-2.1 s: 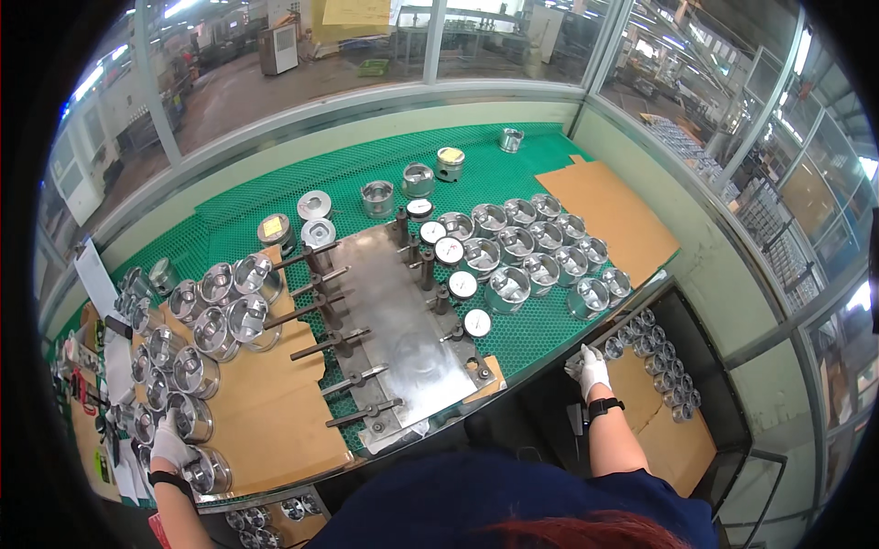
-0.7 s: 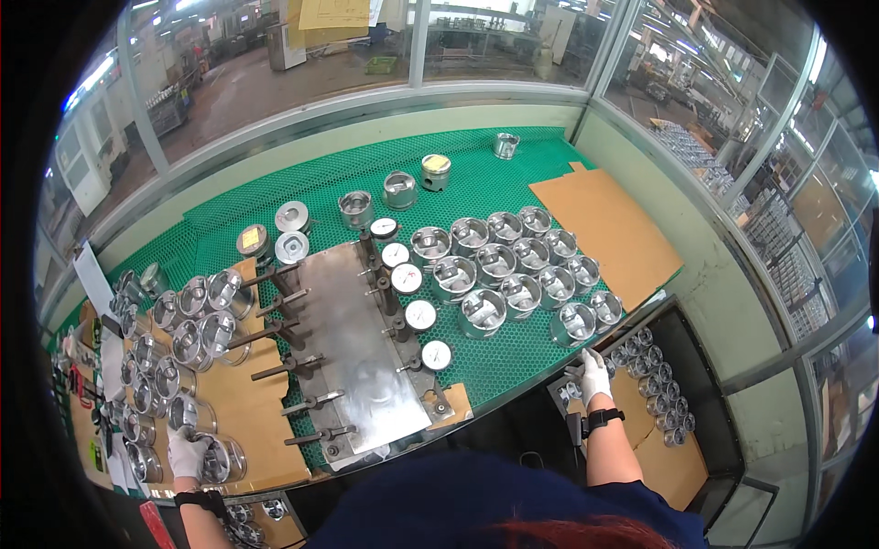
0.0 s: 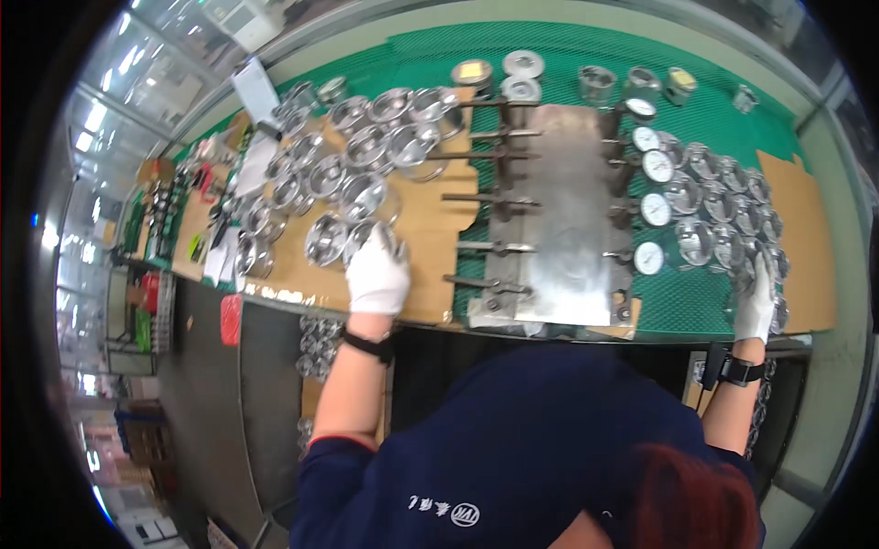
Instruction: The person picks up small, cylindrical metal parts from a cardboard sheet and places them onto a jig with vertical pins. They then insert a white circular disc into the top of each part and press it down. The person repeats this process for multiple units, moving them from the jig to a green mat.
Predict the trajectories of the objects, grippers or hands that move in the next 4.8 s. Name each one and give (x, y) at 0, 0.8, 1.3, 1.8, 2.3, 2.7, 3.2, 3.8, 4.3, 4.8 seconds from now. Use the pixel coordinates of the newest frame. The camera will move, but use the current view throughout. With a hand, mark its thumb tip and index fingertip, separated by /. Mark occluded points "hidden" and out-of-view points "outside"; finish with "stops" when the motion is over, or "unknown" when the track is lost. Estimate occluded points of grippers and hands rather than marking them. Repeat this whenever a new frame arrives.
silver metal piston: (371, 243) (575, 277) (576, 261) (575, 245) (575, 243) (575, 263) (729, 302) (719, 293) stops
silver metal piston: (327, 240) (327, 240) (327, 240) (327, 240) (327, 240) (327, 240) (336, 257) (347, 276) (553, 291) (569, 268)
left hand: (402, 245)/(384, 232) (523, 307)/(521, 285) (562, 292)/(567, 225) (570, 283)/(571, 213) (567, 280)/(570, 210) (563, 265)/(562, 215) (373, 232)/(343, 200) (361, 257)/(346, 262) (519, 292)/(533, 285) (558, 299)/(560, 237)
right hand: (748, 270)/(754, 249) (577, 325)/(603, 224) (597, 305)/(611, 246) (586, 309)/(598, 267) (584, 307)/(599, 267) (582, 314)/(598, 257) (742, 310)/(731, 303) (728, 303)/(745, 298) (554, 347)/(585, 236) (585, 310)/(601, 240)

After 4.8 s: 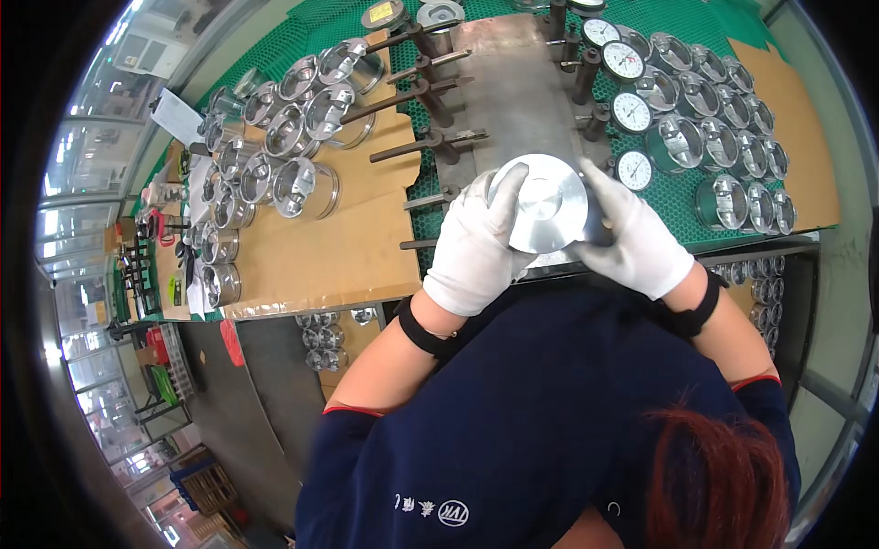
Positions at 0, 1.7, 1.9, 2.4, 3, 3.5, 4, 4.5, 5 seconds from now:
silver metal piston: (722, 202) (722, 202) (722, 202) (695, 197) (726, 398) (649, 514) (688, 489) (718, 457) (729, 417)
silver metal piston: (544, 205) (678, 213) (677, 202) (677, 202) (642, 186) (640, 182) (764, 409) (734, 423) (735, 399)
silver metal piston: (718, 147) (718, 147) (718, 147) (699, 142) (768, 360) (681, 518) (713, 488) (738, 456) (749, 416)
silver metal piston: (676, 143) (676, 143) (676, 143) (676, 143) (667, 131) (665, 139) (795, 386) (758, 417) (757, 394)
left hand: (540, 238)/(525, 166) (556, 287)/(574, 261) (565, 310)/(573, 290) (621, 345)/(618, 324) (665, 164)/(669, 142) (661, 167)/(667, 142) (780, 393)/(794, 379) (740, 421)/(749, 417) (745, 394)/(747, 391)
right hand: (574, 246)/(578, 160) (685, 211)/(677, 211) (708, 209)/(710, 190) (702, 172)/(699, 150) (742, 389)/(754, 372) (674, 521)/(675, 520) (694, 490)/(703, 489) (723, 458)/(730, 455) (737, 419)/(742, 415)

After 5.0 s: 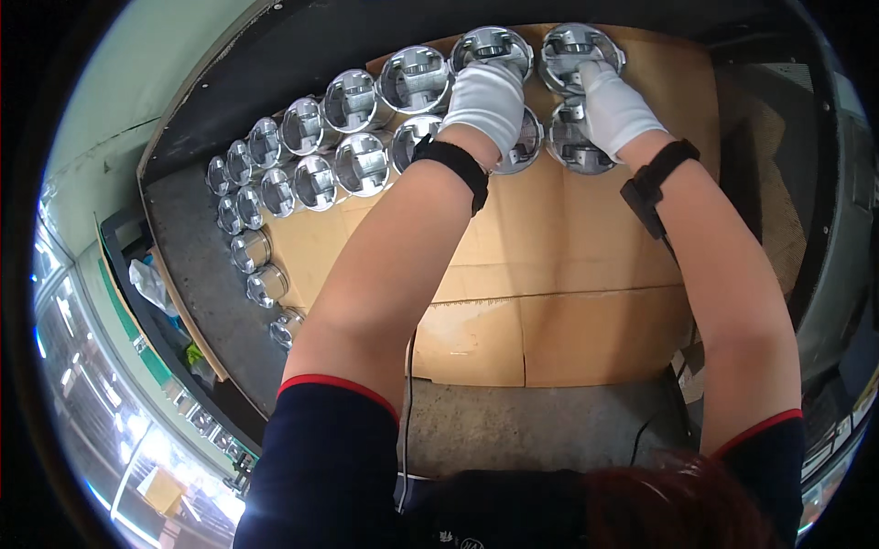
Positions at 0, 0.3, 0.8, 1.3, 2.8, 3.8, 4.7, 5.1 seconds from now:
pair of silver pistons: (188, 414) (188, 414) (188, 414) (188, 414) (403, 517) (693, 101) (692, 98) (716, 118)
pair of silver pistons: (209, 436) (209, 436) (209, 436) (209, 436) (230, 451) (648, 266) (663, 106) (663, 106)
left hand: (501, 101)/(499, 87) (498, 149)/(488, 85) (275, 427)/(247, 403) (225, 443)/(211, 443) (232, 457)/(211, 444) (638, 274)/(650, 234) (635, 197)/(644, 136) (384, 438)/(358, 406)
right hand: (591, 105)/(585, 78) (590, 102)/(580, 69) (614, 339)/(632, 299) (521, 347)/(520, 309) (436, 518)/(409, 507) (688, 85)/(689, 75) (682, 106)/(683, 65) (702, 166)/(726, 113)

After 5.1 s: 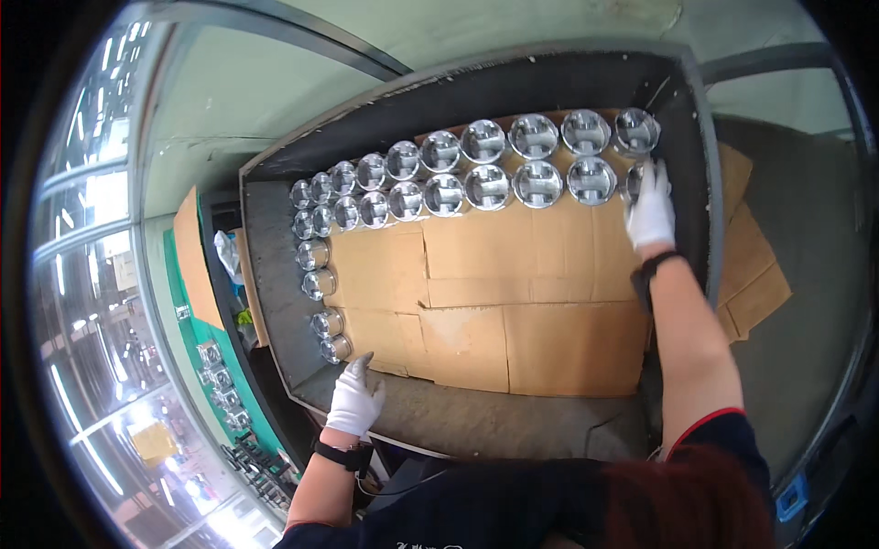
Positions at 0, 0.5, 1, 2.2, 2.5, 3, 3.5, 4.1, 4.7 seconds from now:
pair of silver pistons: (209, 354) (209, 354) (209, 354) (222, 342) (216, 351) (319, 340) (405, 309) (386, 281) (393, 266)
pair of silver pistons: (217, 377) (217, 377) (217, 377) (226, 370) (227, 371) (215, 375) (322, 299) (348, 276) (350, 268)
left hand: (383, 385)/(372, 354) (379, 429)/(369, 405) (292, 452)/(277, 437) (226, 366)/(226, 364) (225, 367)/(224, 364) (214, 378)/(206, 366) (327, 305)/(327, 285) (351, 280)/(355, 267) (233, 364)/(220, 346)
right hand: (636, 204)/(647, 160) (608, 412)/(624, 388) (397, 422)/(387, 398) (218, 346)/(215, 346) (216, 356)/(207, 351) (321, 354)/(306, 325) (398, 317)/(397, 293) (381, 283)/(382, 271) (388, 276)/(378, 242)

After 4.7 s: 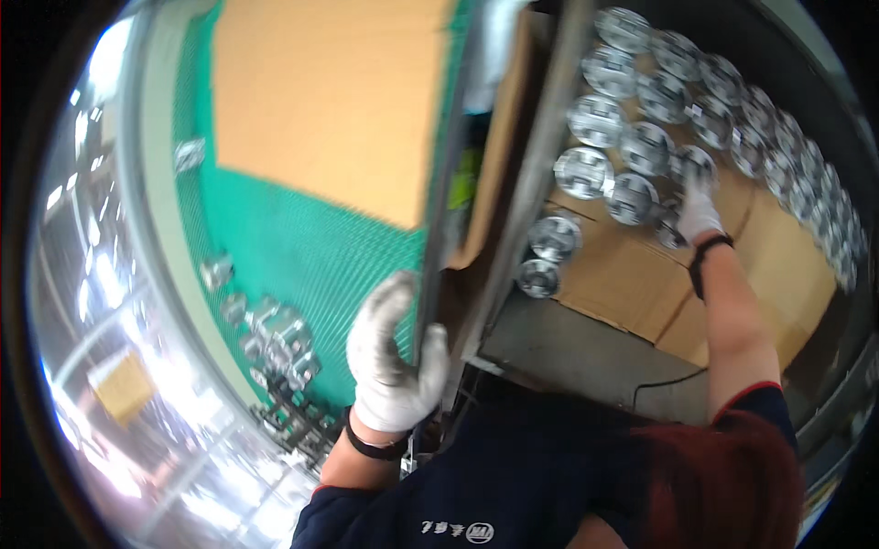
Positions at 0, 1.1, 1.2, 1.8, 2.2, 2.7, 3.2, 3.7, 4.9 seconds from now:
pair of silver pistons: (277, 324) (295, 324) (296, 330) (742, 353) (685, 336) (634, 291) (631, 300) (631, 300) hidden
pair of silver pistons: (290, 364) (301, 342) (302, 343) (352, 402) (595, 315) (589, 269) (592, 282) (592, 282) hidden
left hand: (423, 328)/(408, 284) (300, 343)/(285, 332) (302, 342)/(285, 332) (357, 418)/(331, 370) (594, 324)/(601, 303) (595, 275)/(601, 264) (592, 362)/(580, 313) outside (355, 480)/(355, 479)
right hand: (683, 207)/(690, 160) (280, 326)/(292, 316) (278, 331)/(297, 320) (740, 351)/(760, 326) (673, 342)/(691, 320) (632, 296)/(636, 284) (653, 325)/(663, 291) (715, 319)/(723, 308) (368, 481)/(351, 476)

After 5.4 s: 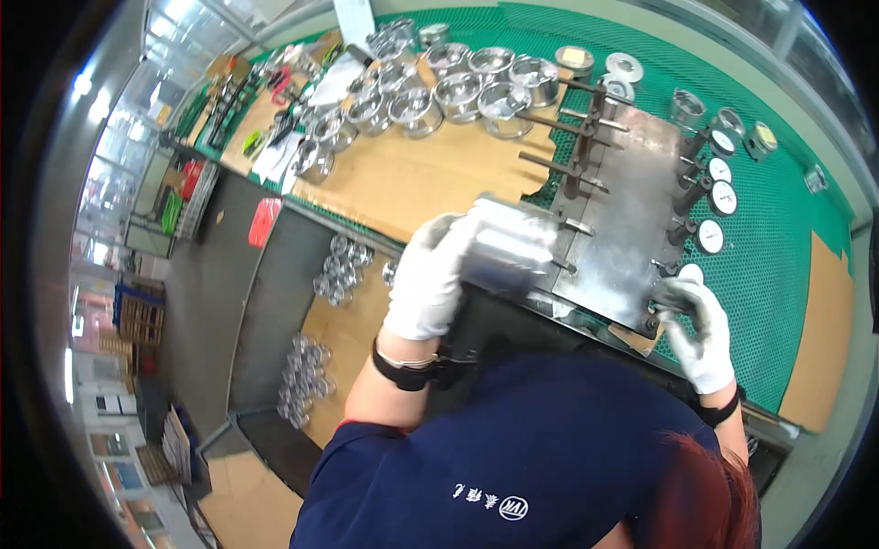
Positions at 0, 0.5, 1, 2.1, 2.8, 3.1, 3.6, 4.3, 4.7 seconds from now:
silver metal piston: (508, 247) (620, 266) (626, 257) (638, 237) (774, 252) (728, 204) (731, 194) hidden hidden
left hand: (471, 219)/(483, 223) (585, 281)/(583, 232) (602, 286)/(626, 225) (618, 267)/(641, 211) (564, 263)/(569, 245) (510, 294)/(507, 277) (423, 155)/(398, 135) (425, 112)/(408, 84) (419, 106)/(407, 87)
right hand: (664, 321)/(673, 280) (625, 304)/(654, 221) (634, 305)/(667, 255) (621, 314)/(648, 276) (782, 270)/(774, 259) (726, 206)/(716, 212) (771, 298)/(769, 290) (748, 405)/(742, 399) (738, 393)/(734, 390)

